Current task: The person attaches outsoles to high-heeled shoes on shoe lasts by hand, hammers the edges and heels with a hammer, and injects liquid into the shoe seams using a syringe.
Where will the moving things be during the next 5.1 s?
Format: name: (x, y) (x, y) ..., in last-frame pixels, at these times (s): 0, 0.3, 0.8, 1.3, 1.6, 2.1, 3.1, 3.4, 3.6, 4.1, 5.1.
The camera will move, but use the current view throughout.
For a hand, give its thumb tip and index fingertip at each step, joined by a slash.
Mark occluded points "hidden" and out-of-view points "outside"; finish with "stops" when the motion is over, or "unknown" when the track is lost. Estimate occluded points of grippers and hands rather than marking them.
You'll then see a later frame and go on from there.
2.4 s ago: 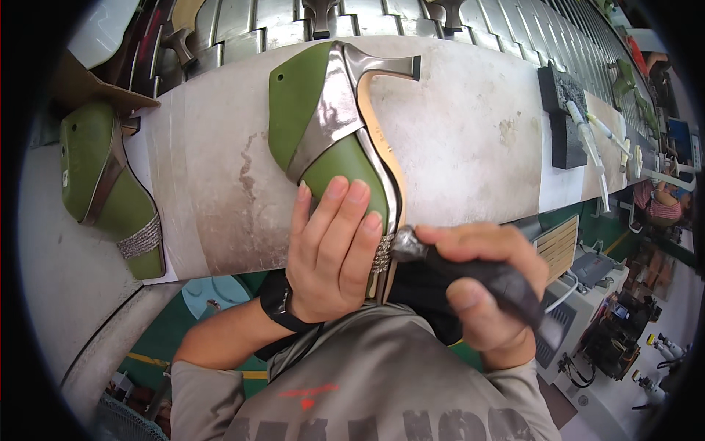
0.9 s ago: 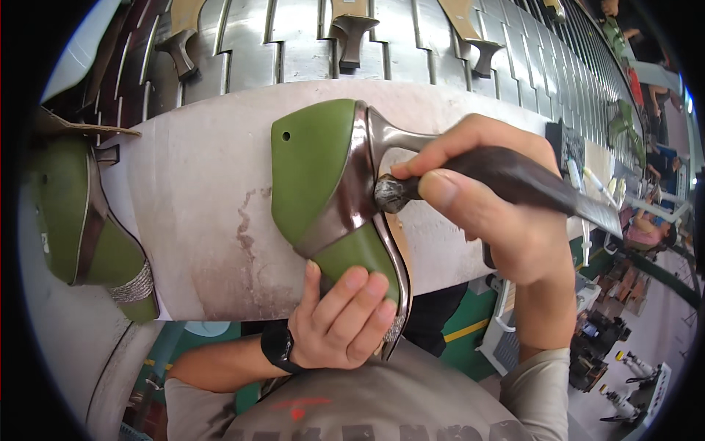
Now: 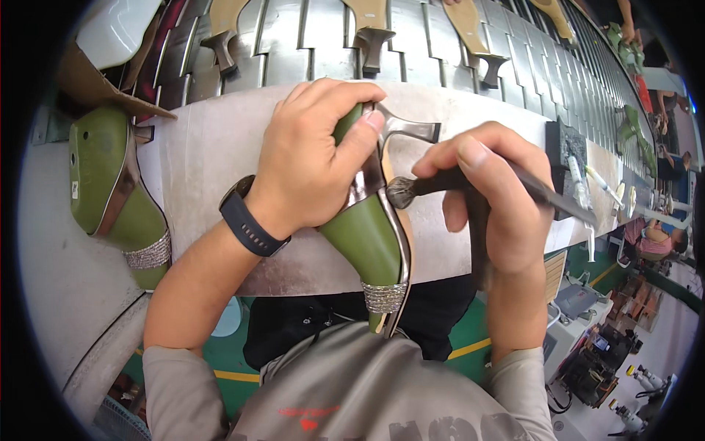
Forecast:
dark cobbler's hammer: (474, 185) (467, 197) (471, 193) (465, 198) (452, 185) (521, 168) stops
silver-strapped sandal on green last: (366, 215) (365, 222) (350, 208) (345, 228) (349, 242) (341, 233) (513, 44) (527, 54) stops
silver-strapped sandal on green last: hidden hidden hidden hidden hidden outside outside outside outside outside (244, 96)
tan outsole with metallic heel: (369, 20) (369, 20) (369, 20) (369, 20) (369, 20) (369, 20) (369, 20) (369, 20) outside (481, 17) (557, 158)
left hand: (366, 118)/(373, 94) (372, 118)/(376, 95) (361, 123)/(368, 98) (351, 118)/(359, 95) (352, 113)/(358, 95) (332, 113)/(333, 92) (516, 46)/(510, 9) (438, 41)/(436, 6) (389, 39)/(380, 26) outside (235, 190)/(189, 124)
right hand: (465, 145)/(441, 158) (531, 173)/(493, 172) (466, 163)/(443, 172) (477, 160)/(447, 167) (443, 150)/(416, 158) (411, 262)/(445, 194) (467, 187)/(470, 164) (495, 166)/(503, 141) (448, 99)/(463, 66) (453, 93)/(449, 63) (436, 167)/(460, 127)

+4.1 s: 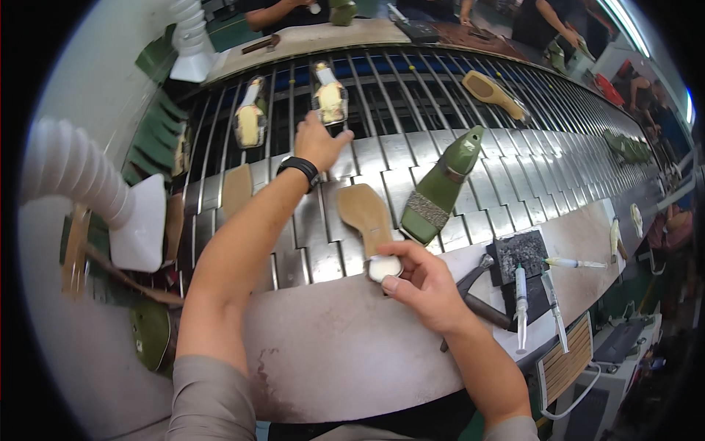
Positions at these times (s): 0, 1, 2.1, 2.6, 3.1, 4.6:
silver-strapped sandal on green last: (328, 97) (254, 288) (288, 339) (261, 311) (337, 363) (372, 430)
tan outsole with metallic heel: (371, 226) (440, 277) (384, 328) (418, 376) (435, 426) outside
left hand: (352, 130)/(317, 111) (257, 354)/(223, 326) (260, 401)/(236, 378) (196, 389)/(179, 325) (311, 430)/(322, 359) outside
right hand: (382, 276)/(381, 245) (379, 332)/(382, 308) (371, 335)/(377, 364) (423, 416)/(429, 407) (419, 437)/(412, 425) outside

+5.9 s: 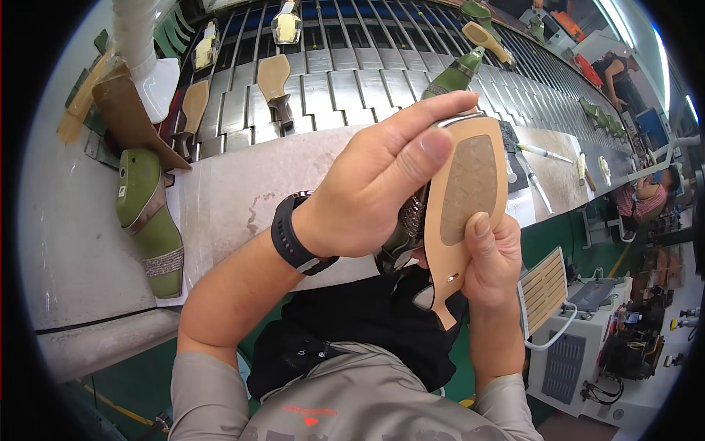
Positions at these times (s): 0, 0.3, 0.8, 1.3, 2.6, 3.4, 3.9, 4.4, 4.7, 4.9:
silver-strapped sandal on green last: (408, 226) (400, 194) (327, 273) (327, 247) (365, 203) (352, 233) (337, 233) (333, 232) (334, 236) (344, 215)
tan outsole with metallic heel: (460, 215) (447, 227) (348, 321) (301, 296) (397, 191) (373, 242) (358, 249) (352, 247) (354, 248) (370, 218)
left hand: (444, 130)/(464, 100) (427, 208)/(442, 129) (317, 294)/(292, 254) (290, 230)/(283, 210) (417, 73)/(429, 69) (324, 113)/(371, 149) (311, 139)/(376, 177) (314, 146)/(374, 179) (357, 147)/(374, 170) (375, 122)/(377, 139)
right hand: (484, 209)/(438, 199) (461, 234)/(425, 233) (339, 335)/(350, 328) (323, 312)/(346, 311) (405, 203)/(408, 203) (381, 306)/(392, 273) (387, 240)/(374, 204) (373, 228)/(364, 194) (376, 212)/(366, 182) (378, 164)/(379, 143)

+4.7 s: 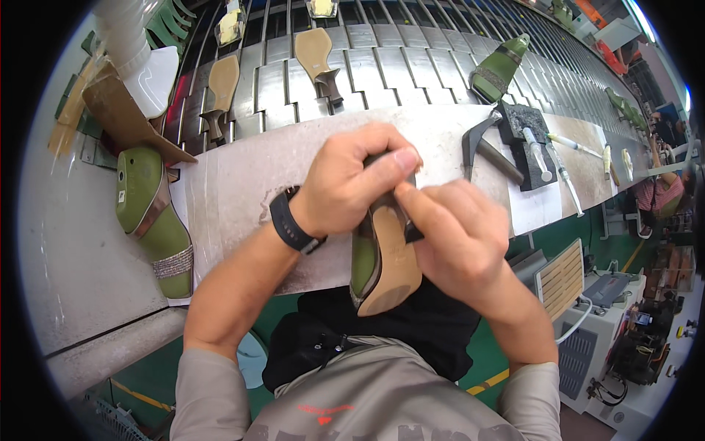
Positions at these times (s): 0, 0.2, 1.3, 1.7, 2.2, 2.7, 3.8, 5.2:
dark cobbler's hammer: (483, 143) (483, 143) (483, 143) (483, 143) (483, 143) (483, 143) (483, 143) (475, 233)
silver-strapped sandal on green last: (370, 237) (378, 209) (389, 216) (390, 216) (377, 192) (343, 223) (348, 227) (383, 179)
tan outsole with metallic heel: (393, 251) (408, 213) (421, 219) (422, 220) (385, 169) (350, 252) (365, 256) (407, 183)
left hand: (400, 136)/(414, 160) (415, 104)/(415, 123) (435, 108)/(422, 117) (439, 110)/(425, 116) (323, 135)/(323, 117) (354, 273)/(315, 211) (359, 277)/(344, 233) (401, 196)/(396, 115)
right hand: (417, 209)/(410, 177) (417, 152)/(420, 130) (411, 176)/(434, 183) (402, 187)/(434, 187) (388, 189)/(413, 155) (371, 241)/(365, 194) (363, 258)/(362, 210) (447, 221)/(454, 189)

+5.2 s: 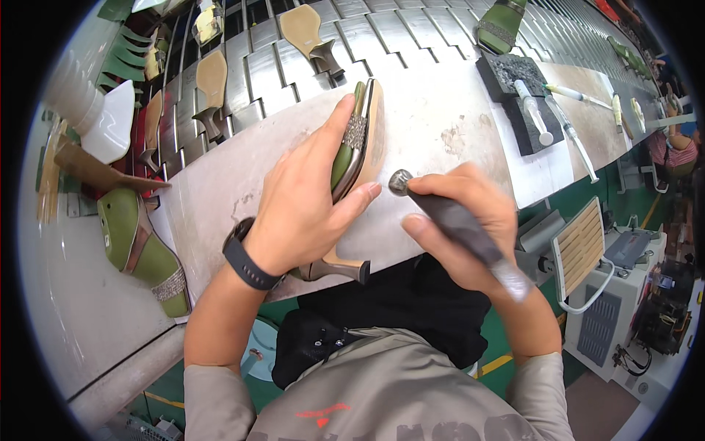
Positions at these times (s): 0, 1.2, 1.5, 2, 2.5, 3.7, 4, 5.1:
dark cobbler's hammer: (454, 223) (436, 141) (424, 113) (412, 53) (390, 201) (338, 285) (338, 287) (478, 215)
silver-strapped sandal on green last: (344, 171) (346, 170) (346, 163) (344, 169) (340, 175) (311, 182) (312, 181) (247, 206)
tan outsole with metallic heel: (371, 171) (364, 173) (359, 161) (358, 167) (352, 172) (323, 212) (326, 208) (281, 203)
left hand: (368, 186)/(346, 97) (352, 202)/(336, 100) (351, 202)/(337, 99) (350, 203)/(329, 100) (350, 204)/(327, 108) (312, 192)/(302, 148) (310, 187)/(302, 145) (334, 240)/(275, 64)
right hand: (420, 210)/(423, 172) (407, 168)/(400, 135) (403, 149)/(393, 125) (380, 69)/(376, 65) (372, 212)/(369, 172) (333, 286)/(325, 253) (329, 278)/(322, 248) (427, 181)/(425, 149)

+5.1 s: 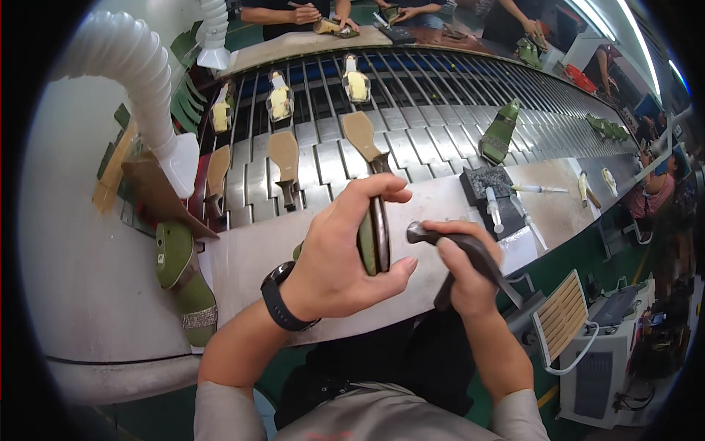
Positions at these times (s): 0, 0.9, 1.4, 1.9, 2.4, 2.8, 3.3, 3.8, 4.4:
dark cobbler's hammer: (465, 254) (462, 359) (422, 333) (417, 301) (402, 336) (413, 360) (401, 258) (378, 237) (394, 274)
silver-strapped sandal on green last: (366, 237) (335, 299) (320, 269) (321, 277) (319, 278) (320, 274) stops
tan outsole with metallic heel: (384, 237) (366, 297) (349, 272) (347, 274) (346, 272) (348, 272) (344, 267) stops
left hand: (401, 260)/(397, 180) (397, 345)/(391, 317) (365, 323)/(337, 286) (369, 331)/(338, 294) (345, 318)/(341, 297) (359, 336)/(342, 287) (314, 238)/(307, 208) stops
right hand: (439, 242)/(438, 227) (410, 368)/(401, 341) (397, 334)/(395, 316) (402, 314)/(396, 290) (373, 341)/(364, 321) (388, 366)/(381, 345) (383, 259)/(373, 257) (344, 249)/(344, 238) (372, 292)/(366, 278)

